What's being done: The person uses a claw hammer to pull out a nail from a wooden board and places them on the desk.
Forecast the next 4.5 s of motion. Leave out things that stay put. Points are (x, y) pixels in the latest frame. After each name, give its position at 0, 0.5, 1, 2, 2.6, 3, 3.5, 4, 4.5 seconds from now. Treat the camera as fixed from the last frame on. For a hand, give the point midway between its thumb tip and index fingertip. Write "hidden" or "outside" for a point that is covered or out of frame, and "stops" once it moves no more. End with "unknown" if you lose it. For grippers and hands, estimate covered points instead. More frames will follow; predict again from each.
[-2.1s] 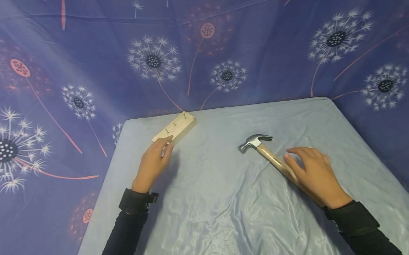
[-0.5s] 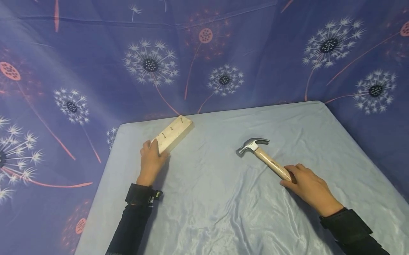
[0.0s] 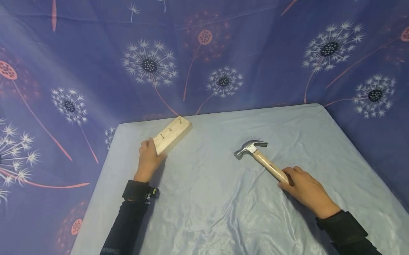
claw hammer with wooden handle: (272, 168) (272, 166) (272, 167) (272, 162) (270, 158) (271, 157) (268, 158) (261, 160) (259, 166)
wooden board: (171, 135) (171, 137) (176, 140) (197, 154) (211, 159) (218, 162) (226, 166) (225, 167) (224, 169)
left hand: (157, 148) (162, 152) (169, 154) (188, 167) (202, 172) (209, 174) (218, 180) (220, 183) (210, 151)
right hand: (283, 180) (285, 179) (285, 177) (283, 172) (283, 169) (283, 168) (280, 168) (273, 170) (272, 175)

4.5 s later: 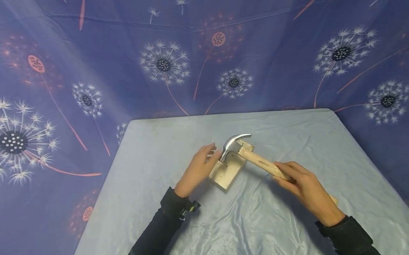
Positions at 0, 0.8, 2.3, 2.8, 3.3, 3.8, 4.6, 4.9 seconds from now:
claw hammer with wooden handle: (266, 164) (262, 168) (258, 161) (263, 145) (270, 149) (277, 146) (288, 145) (287, 144)
left hand: (219, 149) (227, 148) (220, 152) (219, 144) (222, 146) (226, 152) (237, 165) (237, 167)
right hand: (279, 174) (274, 176) (269, 172) (274, 170) (281, 153) (284, 147) (292, 143) (289, 143)

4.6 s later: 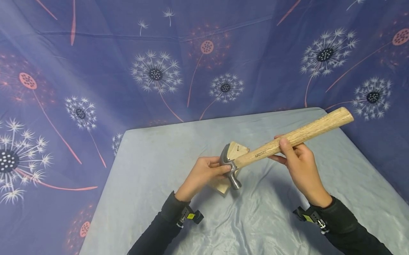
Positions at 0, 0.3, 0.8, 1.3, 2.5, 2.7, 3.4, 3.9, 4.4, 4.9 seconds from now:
claw hammer with wooden handle: (279, 144) (278, 144) (278, 141) (281, 139) (267, 128) (267, 128) (257, 123) (245, 121) (242, 119) (239, 117)
left hand: (232, 167) (232, 170) (230, 170) (220, 167) (227, 181) stops
right hand: (282, 142) (279, 142) (274, 143) (274, 144) (265, 131) (265, 130) (256, 124) (242, 117) (238, 114) (237, 114)

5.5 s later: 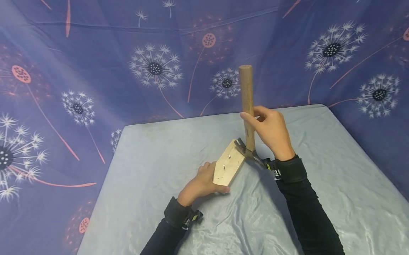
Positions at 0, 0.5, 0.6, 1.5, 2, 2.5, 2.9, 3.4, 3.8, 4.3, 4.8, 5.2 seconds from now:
claw hammer with wooden handle: (248, 115) (251, 116) (252, 116) (255, 115) (261, 115) (267, 113) (266, 116) (267, 120) (266, 124) (263, 125) (259, 125) (259, 124)
small metal nail: hidden hidden hidden hidden hidden (242, 139) (238, 143) (236, 150) (232, 157) (225, 161) (211, 152) (205, 157)
left hand: (227, 179) (227, 180) (227, 180) (225, 179) (226, 180) (223, 176) (223, 176) (222, 162) (228, 161) (225, 163) (212, 156) (206, 160)
right hand: (247, 114) (249, 114) (250, 114) (253, 114) (259, 116) (265, 114) (264, 120) (264, 128) (260, 132) (257, 134) stops

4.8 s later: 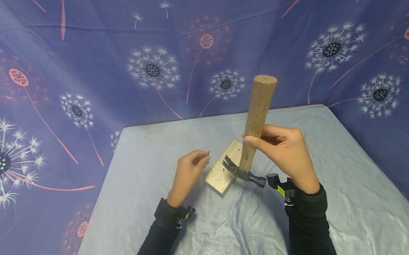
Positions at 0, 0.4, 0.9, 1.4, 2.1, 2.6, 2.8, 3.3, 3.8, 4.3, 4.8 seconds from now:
claw hammer with wooden handle: (254, 128) (255, 127) (255, 127) (251, 130) (241, 131) (234, 132) (227, 130) (217, 128) (218, 125) (223, 126) (234, 125)
small metal nail: (208, 154) (203, 158) (198, 167) (196, 168) hidden hidden hidden hidden hidden hidden hidden
left hand: (210, 157) (204, 162) (198, 168) (197, 169) (216, 170) stops
right hand: (251, 136) (253, 134) (252, 133) (249, 135) (238, 133) (229, 131) (222, 130) (212, 124) (214, 121) (221, 125) (233, 124)

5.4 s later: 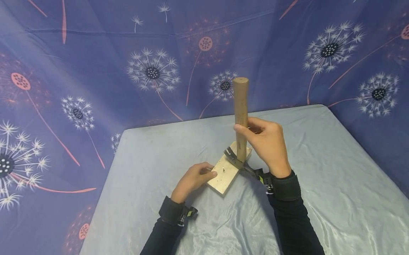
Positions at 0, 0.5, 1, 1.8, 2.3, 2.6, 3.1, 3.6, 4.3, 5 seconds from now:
claw hammer with wooden handle: (241, 125) (246, 122) (247, 122) (240, 125) (244, 124) (241, 126) (243, 125) (246, 124) (247, 125) (238, 133)
small metal nail: hidden (229, 152) (227, 153) (215, 162) (216, 161) (213, 159) (204, 156) (195, 163) (195, 168) hidden
left hand: (217, 173) (217, 173) (217, 173) (219, 167) (216, 163) (214, 162) (203, 157) (194, 164) (196, 170) (200, 161)

